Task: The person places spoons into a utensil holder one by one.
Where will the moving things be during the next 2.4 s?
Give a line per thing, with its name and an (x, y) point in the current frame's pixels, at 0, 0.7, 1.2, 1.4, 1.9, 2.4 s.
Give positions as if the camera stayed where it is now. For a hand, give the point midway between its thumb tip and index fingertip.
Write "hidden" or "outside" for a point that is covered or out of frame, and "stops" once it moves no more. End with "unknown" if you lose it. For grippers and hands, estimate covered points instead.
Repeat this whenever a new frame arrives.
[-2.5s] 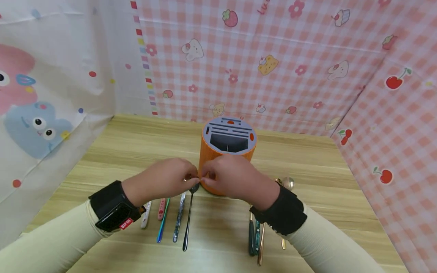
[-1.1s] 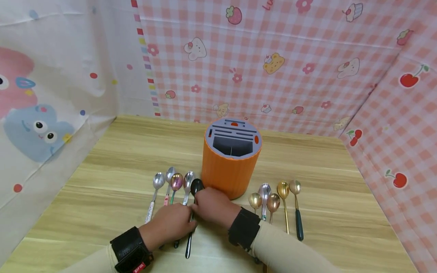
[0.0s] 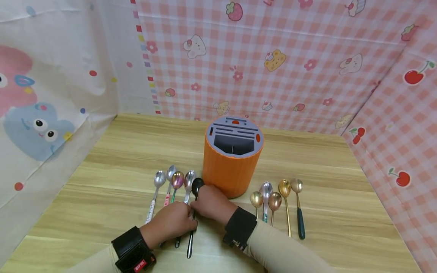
black spoon: (194, 216) (190, 202) (189, 188) (191, 183) (197, 164) (211, 137)
left hand: (190, 221) (193, 210) (194, 199) (194, 194) (199, 176) (207, 156)
right hand: (196, 202) (189, 187) (187, 176) (189, 171) (197, 154) (212, 132)

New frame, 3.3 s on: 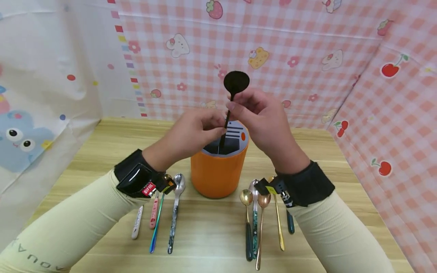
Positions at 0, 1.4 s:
black spoon: (229, 114) (240, 133)
left hand: (224, 131) (214, 141)
right hand: (228, 107) (244, 102)

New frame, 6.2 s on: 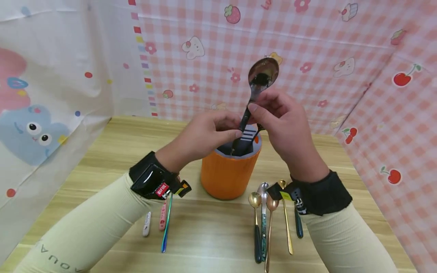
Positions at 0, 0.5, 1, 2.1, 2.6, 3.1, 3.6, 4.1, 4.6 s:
large silver spoon with dark marbled handle: (250, 107) (248, 128) (240, 140) (255, 137) stops
left hand: (240, 131) (243, 144) (237, 139) (203, 160) (184, 186) (172, 201) (169, 205) (170, 208) (172, 209)
right hand: (250, 107) (248, 125) (256, 121) (204, 153) (178, 184) (175, 199) (173, 202) (173, 203) (175, 207)

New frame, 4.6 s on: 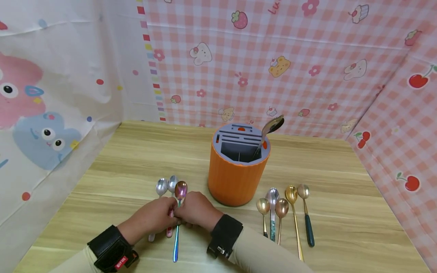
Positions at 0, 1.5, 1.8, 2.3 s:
iridescent rainbow spoon: (179, 218) (187, 188) (197, 170) hidden
left hand: (180, 214) (190, 202) (197, 189) unknown
right hand: (182, 212) (186, 172) (197, 157) unknown

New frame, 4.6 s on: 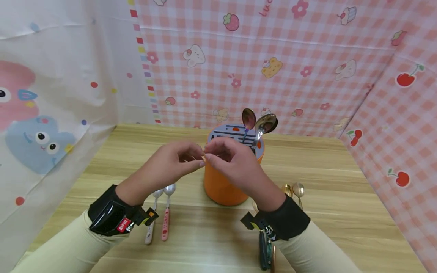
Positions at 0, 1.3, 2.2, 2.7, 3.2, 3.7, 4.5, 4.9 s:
small spoon with pink handle: (167, 210) (166, 209) (169, 213) (170, 198) (178, 182) (190, 164) (225, 138) (241, 128)
left hand: (204, 160) (170, 209) (169, 216) (172, 203) (182, 187) (193, 171) (221, 152) (235, 144)
right hand: (205, 152) (170, 197) (175, 201) (172, 187) (178, 171) (190, 156) (226, 130) (241, 121)

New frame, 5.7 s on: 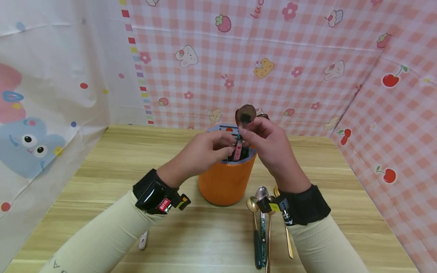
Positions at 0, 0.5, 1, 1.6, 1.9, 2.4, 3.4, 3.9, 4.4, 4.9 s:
small spoon with pink handle: (241, 138) (251, 143) stops
small spoon with white handle: (144, 237) (144, 237) (144, 237) (144, 237) (144, 237) (144, 237) (143, 213) (142, 213) (142, 211) (149, 198)
left hand: (233, 148) (228, 146) (206, 146) (182, 161) (170, 177) (158, 196) (150, 216) (151, 220) (150, 218) (159, 209)
right hand: (240, 129) (250, 121) (237, 124) (203, 140) (177, 160) (157, 186) (152, 202) (151, 205) (152, 202) (160, 190)

